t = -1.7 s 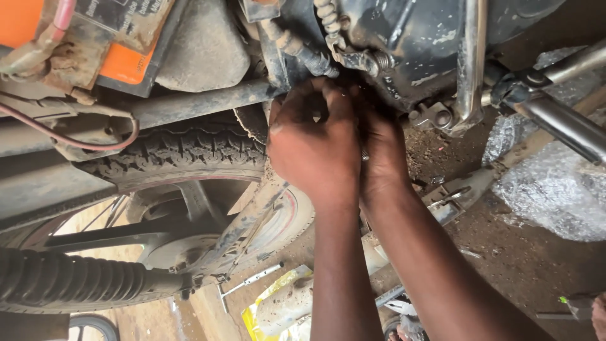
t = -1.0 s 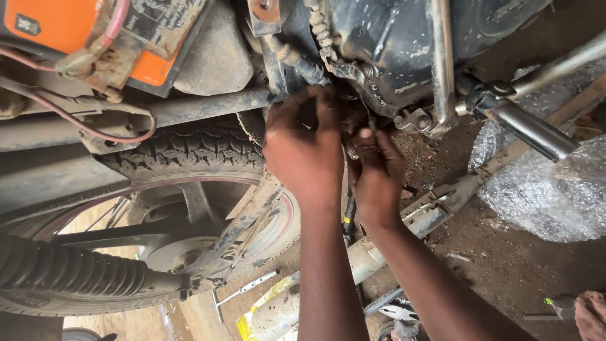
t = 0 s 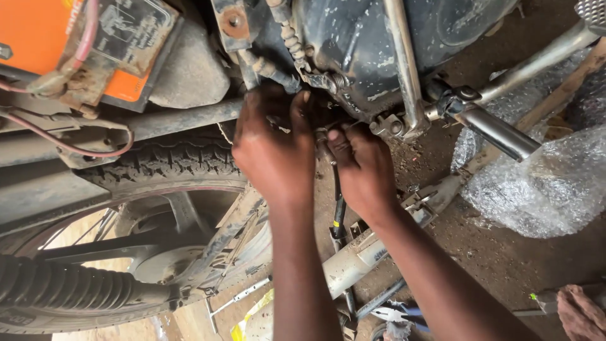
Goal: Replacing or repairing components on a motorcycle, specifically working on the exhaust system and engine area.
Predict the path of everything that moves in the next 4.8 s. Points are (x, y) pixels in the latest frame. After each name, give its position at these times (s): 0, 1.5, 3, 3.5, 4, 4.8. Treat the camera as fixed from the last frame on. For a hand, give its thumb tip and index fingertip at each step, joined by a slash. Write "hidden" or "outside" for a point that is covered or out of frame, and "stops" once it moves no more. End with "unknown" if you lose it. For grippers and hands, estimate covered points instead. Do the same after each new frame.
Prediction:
left hand: (293, 96)/(281, 101) (302, 90)/(284, 79) (301, 87)/(288, 88) (300, 88)/(285, 90) (298, 87)/(285, 91) (296, 84)/(283, 86)
right hand: (337, 139)/(329, 145) (337, 130)/(331, 90) (337, 133)/(323, 88) (326, 125)/(315, 86) (325, 127)/(312, 95) (323, 130)/(316, 80)

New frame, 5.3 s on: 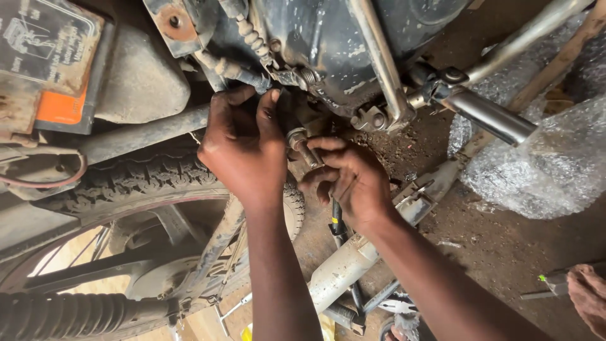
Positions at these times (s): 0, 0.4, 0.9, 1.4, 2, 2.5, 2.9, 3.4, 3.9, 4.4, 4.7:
thin wire spring: hidden (324, 142) (309, 123) (294, 103) (296, 104) (296, 104) (294, 97) (292, 99) (338, 131) hidden hidden
left hand: (269, 94)/(252, 97) (267, 94)/(251, 98) (269, 93)/(254, 97) (269, 94)/(255, 97) (272, 91)/(257, 96) (274, 91)/(257, 97) (270, 86)/(255, 91) (270, 87)/(254, 94) (275, 98)/(258, 101) (315, 228)/(306, 197) (296, 241)/(322, 230)
right hand: (333, 157)/(316, 145) (325, 166)/(318, 163) (324, 146)/(310, 127) (312, 141)/(302, 121) (313, 138)/(303, 121) (312, 146)/(300, 129) (311, 139)/(303, 121) (309, 138)/(299, 123) (340, 162)/(333, 151) (322, 238)/(319, 250) (315, 266)/(309, 261)

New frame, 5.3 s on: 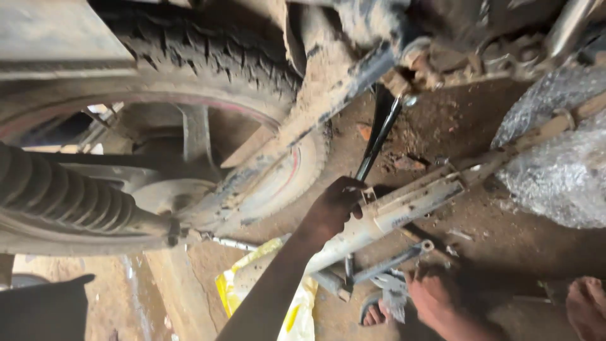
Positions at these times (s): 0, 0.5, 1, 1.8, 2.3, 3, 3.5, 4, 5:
blue-handled pliers: (405, 284) (410, 229) (393, 194) (398, 185) (390, 194) (428, 265) (530, 264) stops
thin wire spring: hidden hidden (335, 171) (346, 158) (340, 157) (360, 155) (383, 154) (389, 156) (393, 54)
left hand: (357, 194)/(366, 191) (327, 204)/(345, 190) (337, 176)/(342, 162) (340, 168)/(345, 153) (336, 158)/(345, 151) (354, 154)/(368, 145) (394, 136)/(408, 128) (377, 134)/(382, 103) (362, 8)/outside
right hand: (429, 297)/(419, 278) (423, 247)/(417, 243) (393, 211)/(395, 203) (397, 198)/(401, 195) (384, 202)/(397, 218) (434, 276)/(430, 268) (380, 162)/(373, 162) (387, 175)/(372, 165) (397, 74)/(399, 57)

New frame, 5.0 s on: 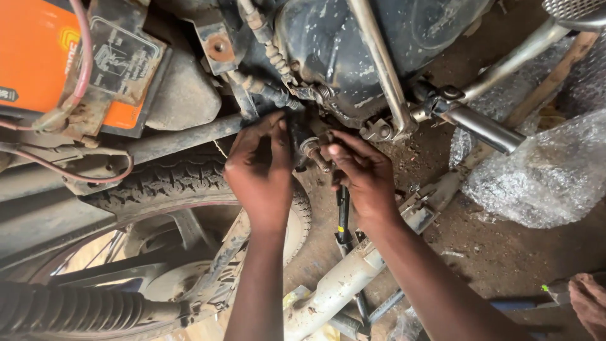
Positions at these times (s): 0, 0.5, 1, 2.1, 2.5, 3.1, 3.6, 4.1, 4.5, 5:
thin wire spring: (327, 135) (317, 115) (315, 118) (312, 120) (311, 119) (311, 116) (311, 117) (306, 114) hidden hidden
left hand: (278, 127)/(276, 113) (286, 123)/(285, 109) (287, 124)/(286, 110) (287, 123)/(287, 110) (286, 122)/(287, 111) (285, 119)/(289, 108) (287, 117)/(291, 106) (284, 116)/(287, 106) (312, 113)/(294, 110) (304, 121)/(288, 121)
right hand: (333, 151)/(333, 135) (326, 146)/(328, 134) (328, 147)/(328, 137) (325, 151)/(325, 138) (323, 149)/(323, 136) (323, 147)/(325, 133) (320, 150)/(322, 137) (318, 151)/(318, 136) (325, 156)/(320, 140) (322, 159)/(318, 147)

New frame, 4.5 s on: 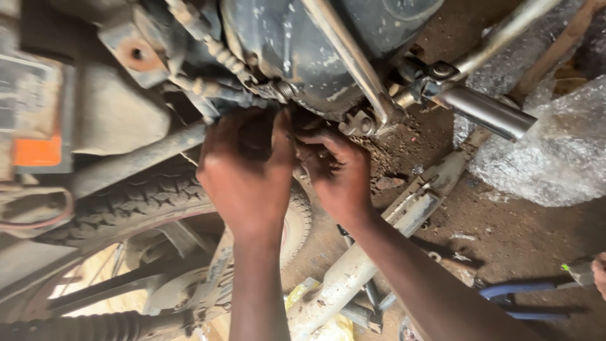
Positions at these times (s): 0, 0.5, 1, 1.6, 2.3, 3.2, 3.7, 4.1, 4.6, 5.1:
left hand: (279, 114)/(259, 111) (274, 121)/(256, 123) (270, 122)/(256, 132) (264, 121)/(255, 127) (251, 130)/(246, 121) (261, 115)/(253, 119) (262, 111)/(253, 112) (265, 110)/(272, 112) (257, 112)/(261, 112) (249, 120)/(262, 120)
right hand: (307, 154)/(299, 137) (305, 156)/(299, 144) (303, 157)/(296, 148) (298, 157)/(295, 148) (311, 160)/(301, 117) (298, 156)/(292, 121) (302, 149)/(295, 117) (303, 145)/(294, 120) (300, 148)/(291, 132) (301, 143)/(281, 125)

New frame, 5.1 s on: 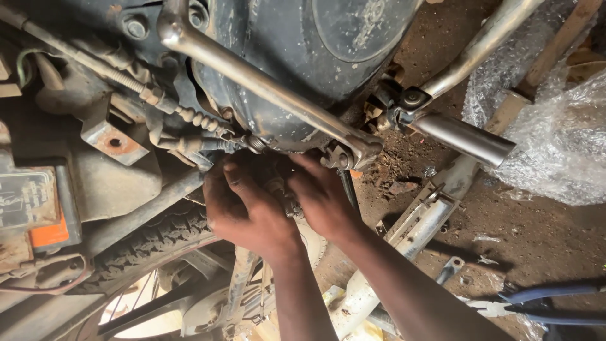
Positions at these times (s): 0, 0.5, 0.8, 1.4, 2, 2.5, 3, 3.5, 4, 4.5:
left hand: (230, 165)/(247, 159) (239, 171)/(246, 157) (243, 171)/(243, 156) (244, 171)/(241, 165) (243, 173)/(243, 162) (244, 173)/(243, 162) (243, 170)/(243, 162) (242, 171)/(242, 161) stops
right hand: (291, 172)/(272, 155) (293, 172)/(276, 148) (298, 174)/(280, 147) (296, 178)/(278, 147) (293, 172)/(284, 146) (293, 173)/(285, 147) (292, 173)/(281, 148) (283, 179)/(277, 157) (288, 183)/(276, 163) (290, 187)/(274, 169)

